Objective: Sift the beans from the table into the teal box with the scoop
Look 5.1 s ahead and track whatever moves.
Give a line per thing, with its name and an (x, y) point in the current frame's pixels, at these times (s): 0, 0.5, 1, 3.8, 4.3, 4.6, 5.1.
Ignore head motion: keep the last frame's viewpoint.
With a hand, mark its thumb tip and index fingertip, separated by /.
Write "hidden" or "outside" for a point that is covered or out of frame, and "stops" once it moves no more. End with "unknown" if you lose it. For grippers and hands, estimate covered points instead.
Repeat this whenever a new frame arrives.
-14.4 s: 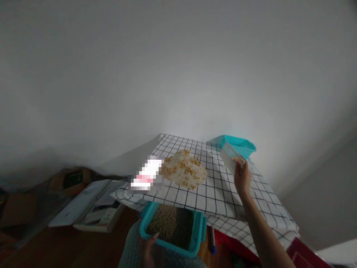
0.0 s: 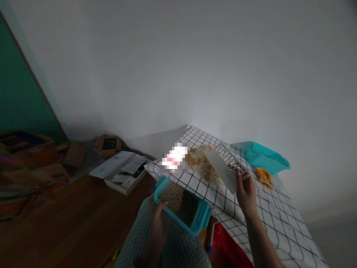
white slotted plastic scoop: (228, 167) (214, 166) (211, 165) (204, 175) (207, 175) (204, 178) (214, 173)
left hand: (170, 212)/(167, 204) (169, 210)/(164, 204) (169, 209)/(166, 204) (165, 200)/(163, 196) (169, 206)/(163, 204) (170, 211)/(164, 204) (170, 212)/(164, 206)
right hand: (237, 170)/(232, 169) (225, 169)/(221, 168) (220, 169)/(216, 168) (213, 178)/(206, 175) (216, 178)/(209, 174) (211, 178)/(202, 176) (226, 177)/(219, 173)

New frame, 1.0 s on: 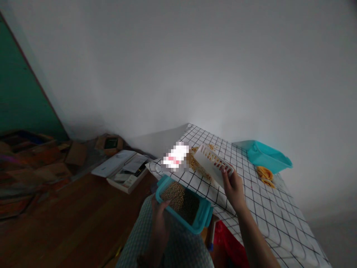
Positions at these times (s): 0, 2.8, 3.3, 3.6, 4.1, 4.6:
white slotted plastic scoop: (213, 165) (206, 174) (209, 174) (206, 177) (216, 172) (211, 182)
left hand: (171, 207)/(168, 203) (167, 199)/(165, 195) (171, 205)/(165, 203) (172, 210)/(166, 203) stops
right hand: (222, 169)/(218, 167) (215, 177)/(208, 174) (218, 178)/(210, 174) (213, 178)/(204, 175) (228, 177)/(221, 172) (222, 183)/(214, 181)

